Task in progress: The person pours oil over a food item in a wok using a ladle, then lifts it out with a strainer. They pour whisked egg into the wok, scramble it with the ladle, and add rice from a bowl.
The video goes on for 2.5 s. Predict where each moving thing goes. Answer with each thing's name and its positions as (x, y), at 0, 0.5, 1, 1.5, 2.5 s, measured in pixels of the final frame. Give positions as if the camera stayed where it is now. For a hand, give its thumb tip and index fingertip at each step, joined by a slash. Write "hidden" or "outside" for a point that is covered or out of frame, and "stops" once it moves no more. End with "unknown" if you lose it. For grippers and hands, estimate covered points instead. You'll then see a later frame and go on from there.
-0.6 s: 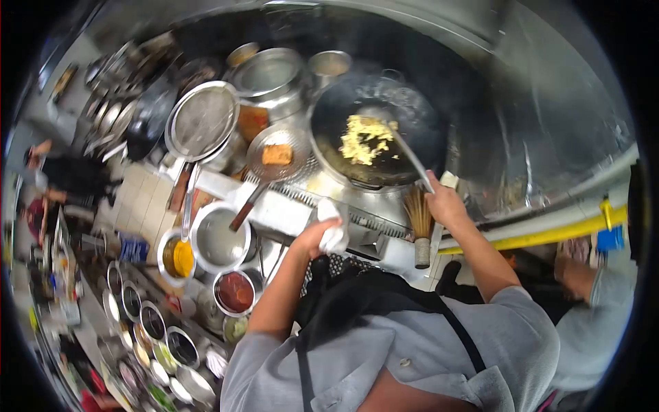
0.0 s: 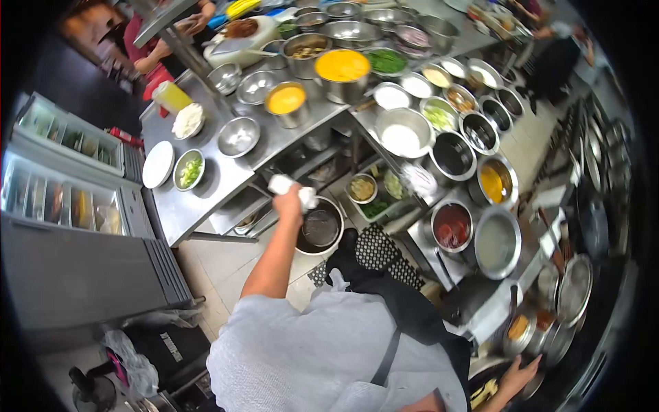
white cloth: (292, 191) (206, 135) (194, 135) (186, 175) (318, 162)
metal bowl of white rice: (188, 122) (188, 122) (185, 121) (183, 132) (341, 122)
left hand: (297, 184)/(296, 188) (197, 126)/(199, 123) (188, 127)/(191, 128) (178, 157)/(185, 156) (320, 148)/(315, 147)
right hand: (521, 358)/(543, 353) (504, 191)/(516, 162) (502, 169)/(512, 149) (403, 95)/(398, 90) (409, 89)/(407, 91)

